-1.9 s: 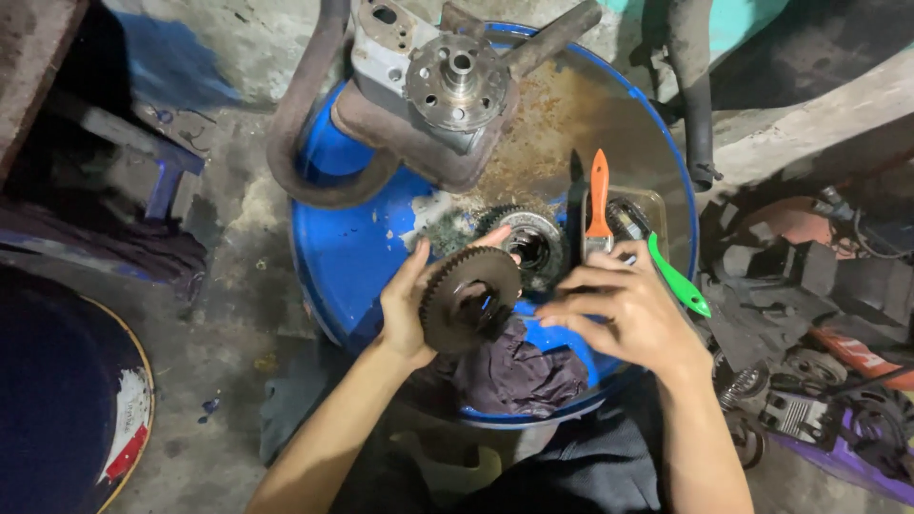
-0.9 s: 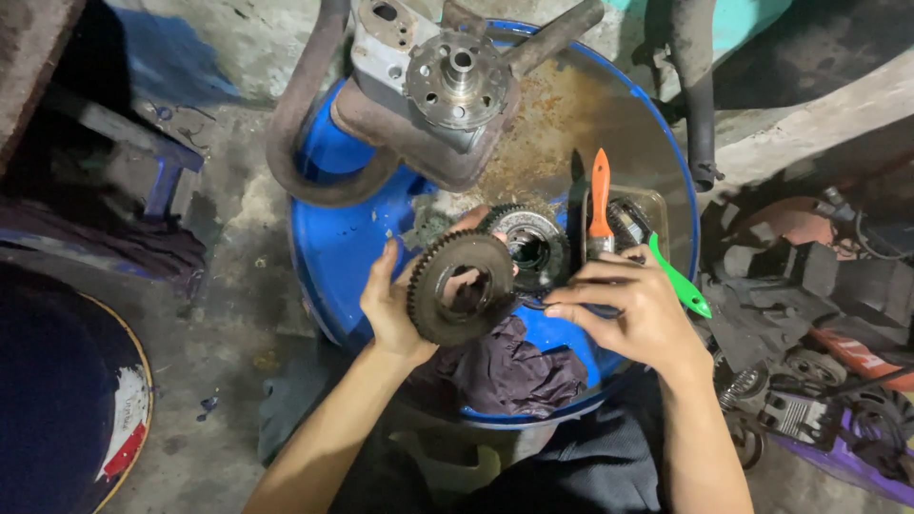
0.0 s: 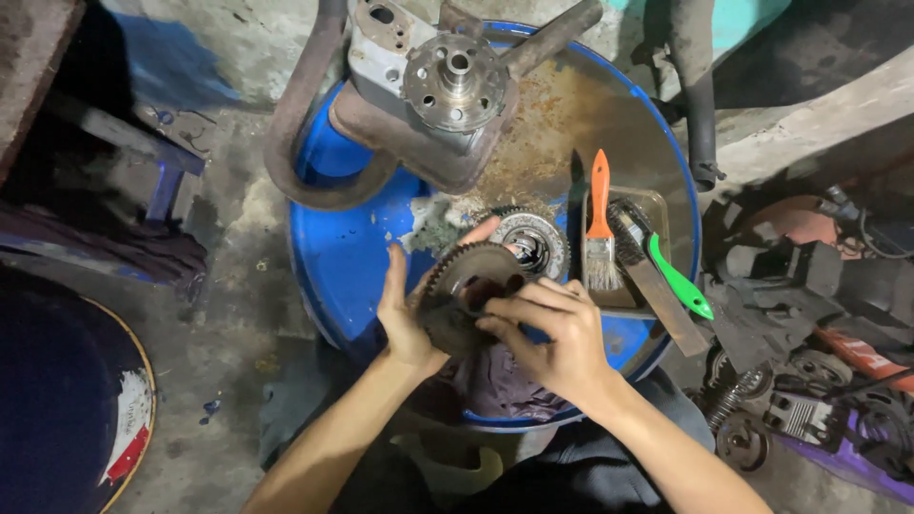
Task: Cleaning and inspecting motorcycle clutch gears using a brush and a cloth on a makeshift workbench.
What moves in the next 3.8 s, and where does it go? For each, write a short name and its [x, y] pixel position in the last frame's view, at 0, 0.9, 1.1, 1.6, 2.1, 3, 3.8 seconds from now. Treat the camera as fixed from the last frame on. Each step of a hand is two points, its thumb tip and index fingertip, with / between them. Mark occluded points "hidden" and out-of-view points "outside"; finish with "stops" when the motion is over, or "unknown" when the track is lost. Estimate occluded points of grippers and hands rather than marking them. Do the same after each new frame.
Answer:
dark toothed ring gear: [470, 294] [467, 294] [453, 286] [472, 301] [454, 287] [451, 286] [471, 299]
small thin black brush: [493, 313] [494, 325] [514, 328] [539, 272] [497, 330] [498, 330] [532, 271]
left hand: [384, 246]/[484, 220] [388, 247]/[483, 216] [366, 245]/[457, 210] [396, 250]/[495, 225] [364, 239]/[460, 210] [353, 241]/[452, 209] [404, 243]/[491, 227]
right hand: [481, 318]/[481, 310] [495, 330]/[493, 334] [521, 330]/[516, 338] [544, 276]/[541, 280] [494, 339]/[493, 336] [503, 342]/[506, 344] [543, 276]/[541, 282]

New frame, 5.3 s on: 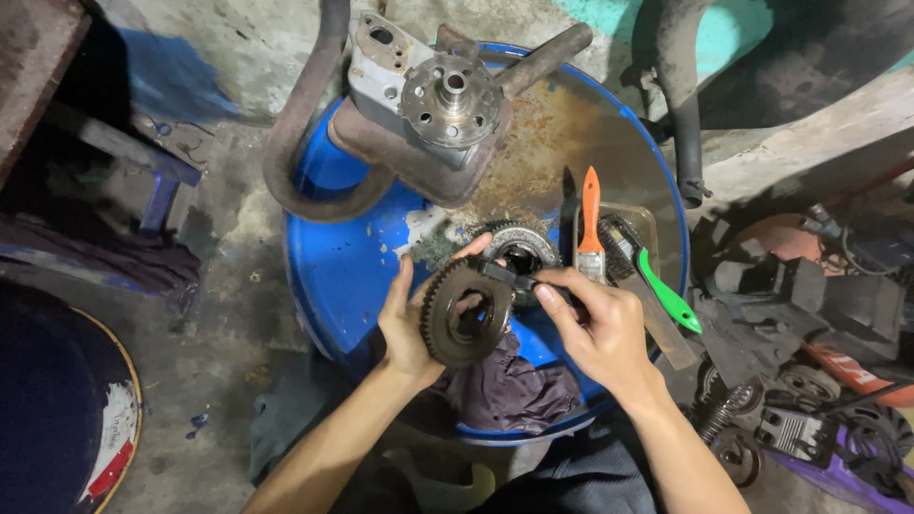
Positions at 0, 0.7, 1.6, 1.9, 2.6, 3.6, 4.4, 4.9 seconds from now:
dark toothed ring gear: [466, 311] [464, 313] [463, 313] [457, 309] [443, 296] stops
small thin black brush: [530, 284] [531, 290] [520, 291] [513, 297] [509, 311] [505, 322] [506, 328] [504, 331]
left hand: [401, 259]/[484, 239] [402, 260]/[481, 240] [399, 261]/[480, 239] [388, 262]/[470, 232] [360, 264]/[437, 219] [372, 272]/[454, 225] [373, 269]/[456, 225] [373, 262]/[450, 227]
right hand: [542, 288]/[534, 285] [529, 301]/[527, 284] [509, 298]/[514, 287] [504, 302]/[509, 297] [510, 323]/[512, 318] [514, 332]/[523, 329] [511, 339]/[517, 337] [506, 340]/[516, 333]

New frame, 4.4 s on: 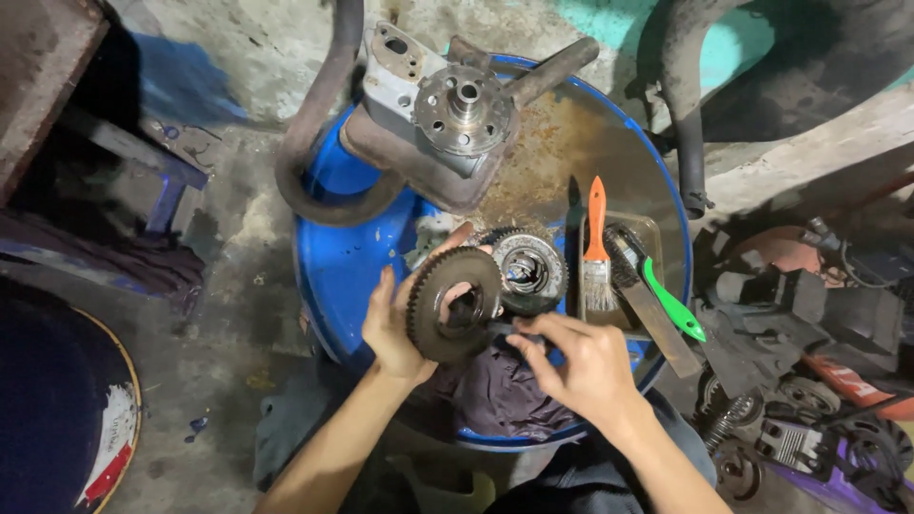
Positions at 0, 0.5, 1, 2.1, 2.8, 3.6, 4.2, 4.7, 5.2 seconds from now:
small thin black brush: [511, 330] [510, 334] [507, 339] [506, 316] [499, 323] [528, 300] [508, 302] [502, 308] [495, 317]
left hand: [384, 269]/[465, 228] [384, 263]/[458, 230] [385, 262]/[460, 230] [368, 266]/[441, 223] [385, 302]/[451, 241] [402, 259]/[461, 228] [438, 292]/[482, 238] [459, 307]/[498, 242] [457, 307]/[500, 249]
right hand: [517, 341]/[522, 339] [512, 342]/[521, 336] [509, 349]/[519, 345] [502, 329]/[515, 330] [500, 338]/[507, 329] [526, 311]/[528, 296] [510, 307]/[506, 301] [508, 317]/[503, 314] [497, 324]/[498, 315]

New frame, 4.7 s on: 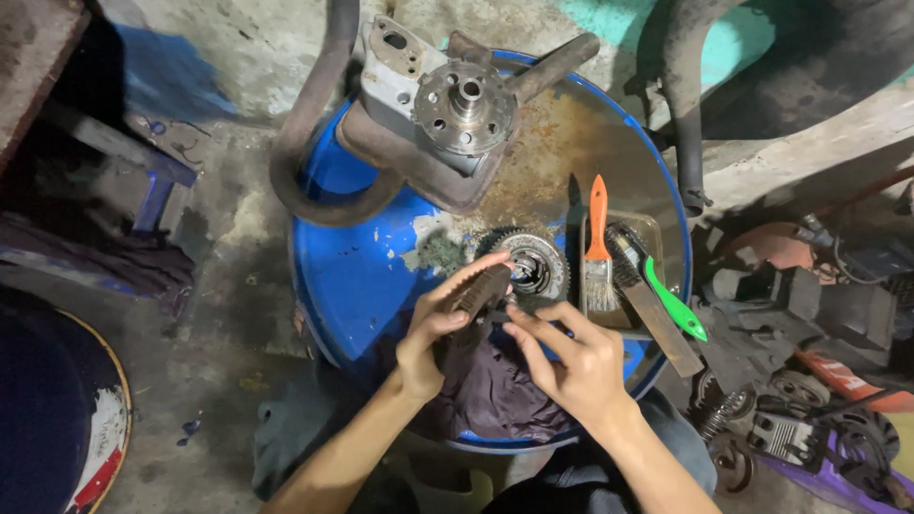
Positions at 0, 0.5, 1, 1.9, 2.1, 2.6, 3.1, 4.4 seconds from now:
small thin black brush: [507, 316] [500, 325] [498, 326] [509, 313] [525, 315] [533, 311] [526, 316] [529, 304]
left hand: [465, 319]/[504, 249] [464, 319]/[506, 257] [454, 317]/[500, 255] [446, 300]/[489, 246] [450, 293]/[496, 249] [466, 282]/[505, 264] [467, 282]/[502, 258] [437, 272]/[490, 247]
right hand: [513, 325]/[507, 322] [502, 333]/[502, 322] [499, 336]/[502, 323] [516, 320]/[518, 324] [522, 316]/[519, 319] [523, 310]/[514, 315] [516, 315]/[514, 321] [521, 313]/[527, 302]

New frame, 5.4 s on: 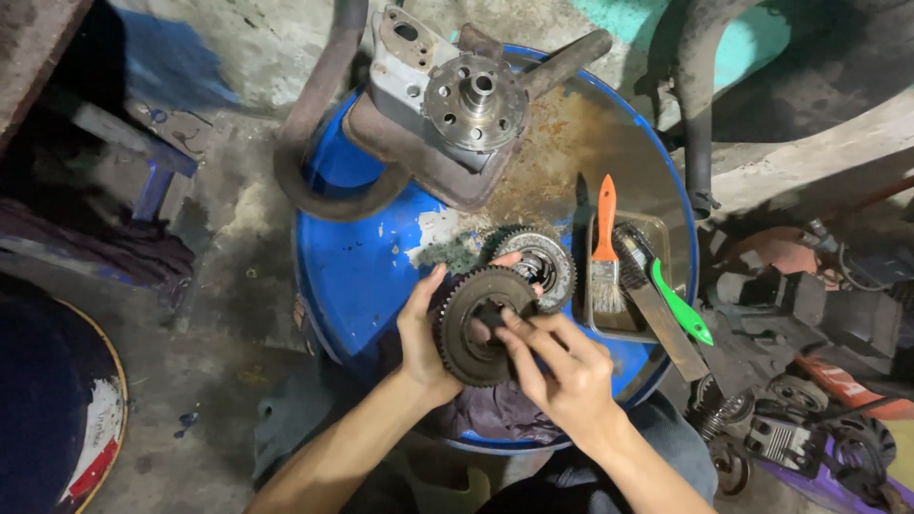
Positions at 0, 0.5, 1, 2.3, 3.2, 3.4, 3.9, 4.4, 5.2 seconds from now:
dark toothed ring gear: [484, 326] [487, 329] [488, 331] [487, 325] [497, 324] [490, 313] [492, 333] [490, 346] [492, 340]
small thin black brush: [500, 321] [494, 337] [493, 336] [532, 325] [513, 362] [546, 340] [548, 321] [521, 330] [542, 339]
left hand: [441, 265]/[515, 260] [443, 267]/[521, 265] [450, 269]/[517, 262] [453, 292]/[514, 258] [468, 299]/[526, 256] [465, 277]/[527, 241] [480, 276]/[541, 277] [498, 278]/[538, 304] [487, 262]/[541, 296]
right hand: [504, 334]/[507, 316] [499, 347]/[500, 326] [497, 347]/[500, 328] [532, 337]/[537, 320] [514, 370]/[518, 374] [538, 353]/[544, 331] [554, 327]/[554, 327] [524, 335]/[520, 334] [561, 352]/[568, 359]

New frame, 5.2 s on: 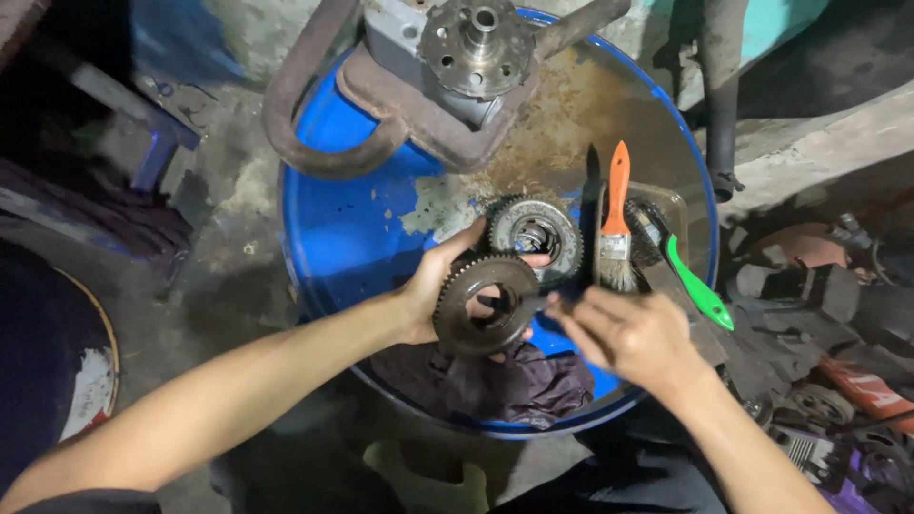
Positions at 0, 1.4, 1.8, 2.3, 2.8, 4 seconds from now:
small thin black brush: [543, 303] [483, 302] [523, 333] [480, 315] [547, 313] [526, 284]
left hand: [484, 215]/[544, 259] [484, 235]/[522, 261] [489, 226]/[541, 266] [482, 231]/[520, 260] [497, 229]/[546, 268] [507, 239]/[541, 275]
right hand: [563, 317]/[571, 326] [501, 314]/[503, 323] [538, 338]/[549, 338] [497, 313]/[502, 322] [560, 324]/[571, 323] [532, 293]/[550, 304]

